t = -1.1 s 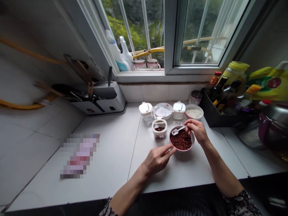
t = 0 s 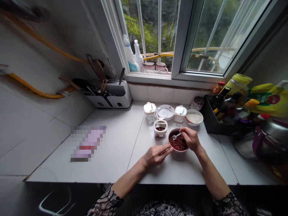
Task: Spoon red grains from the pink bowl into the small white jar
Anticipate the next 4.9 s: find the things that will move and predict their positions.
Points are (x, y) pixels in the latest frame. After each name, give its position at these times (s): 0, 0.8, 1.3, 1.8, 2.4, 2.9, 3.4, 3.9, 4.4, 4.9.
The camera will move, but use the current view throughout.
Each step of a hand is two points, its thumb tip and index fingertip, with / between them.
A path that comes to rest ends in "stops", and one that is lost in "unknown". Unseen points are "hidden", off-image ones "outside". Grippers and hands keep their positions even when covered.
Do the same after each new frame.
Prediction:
small white plastic spoon: (177, 136) (179, 135) (179, 131) (165, 126) (179, 130) (177, 134) stops
right hand: (183, 131)/(179, 133) (185, 130)/(183, 131) (187, 127)/(185, 128) (175, 128)/(170, 128) (187, 128)/(184, 128) (183, 131)/(180, 133) (185, 131)/(182, 133) stops

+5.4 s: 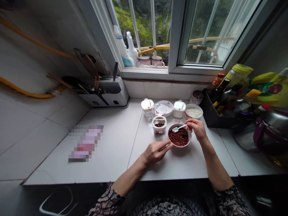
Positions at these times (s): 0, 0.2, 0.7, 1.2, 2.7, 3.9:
small white plastic spoon: (179, 128) (178, 125) (164, 122) (176, 131) (172, 120) (177, 128)
right hand: (187, 123)/(185, 124) (186, 120)/(184, 120) (172, 124)/(167, 124) (182, 126)/(179, 128) (181, 118)/(178, 118) (184, 123)/(181, 125)

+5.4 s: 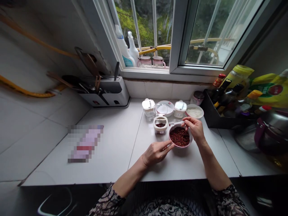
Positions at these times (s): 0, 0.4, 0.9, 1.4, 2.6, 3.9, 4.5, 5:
small white plastic spoon: (176, 123) (165, 124) (179, 130) (180, 130) (179, 129) (179, 130) (179, 129) (178, 127)
right hand: (184, 120)/(182, 120) (174, 126)/(168, 126) (185, 125)/(182, 127) (186, 124)/(183, 127) (186, 124)/(184, 125) (185, 125)/(182, 127) (185, 124)/(183, 126) (185, 122)/(184, 122)

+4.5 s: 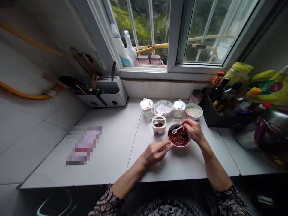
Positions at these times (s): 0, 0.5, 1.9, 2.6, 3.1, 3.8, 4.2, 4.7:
small white plastic spoon: (177, 129) (177, 127) (178, 130) (178, 130) (173, 120) (179, 128) stops
right hand: (184, 124)/(182, 126) (184, 121)/(183, 122) (184, 124)/(181, 127) (184, 124)/(182, 125) (181, 117)/(179, 117) (186, 123)/(182, 126) stops

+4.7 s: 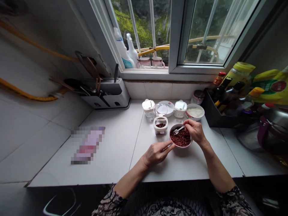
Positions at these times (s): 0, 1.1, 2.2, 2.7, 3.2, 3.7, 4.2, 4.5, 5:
small white plastic spoon: (179, 130) (180, 129) (176, 124) (178, 131) (178, 131) (178, 131) (179, 130) (178, 128) (166, 124)
right hand: (186, 124)/(183, 126) (187, 124)/(184, 125) (185, 121)/(181, 122) (184, 126)/(181, 128) (185, 125)/(181, 128) (185, 125)/(181, 128) (186, 124)/(183, 126) (185, 122)/(183, 123) (173, 126)/(168, 126)

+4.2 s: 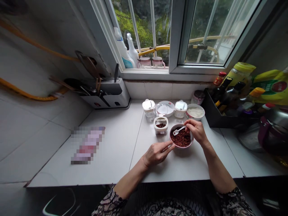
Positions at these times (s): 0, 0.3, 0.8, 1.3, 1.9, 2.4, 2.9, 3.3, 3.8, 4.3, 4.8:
small white plastic spoon: (179, 130) (178, 128) (166, 124) (178, 130) (179, 129) (177, 130) (178, 130) (179, 129) (166, 122) (178, 120) (180, 130)
right hand: (186, 125)/(184, 126) (185, 122)/(183, 123) (174, 126)/(168, 126) (185, 125)/(181, 127) (186, 124)/(183, 126) (184, 125)/(181, 128) (186, 125)/(183, 126) (186, 123)/(184, 124) (174, 125)/(169, 123) (187, 122)/(182, 121) (187, 126)/(184, 128)

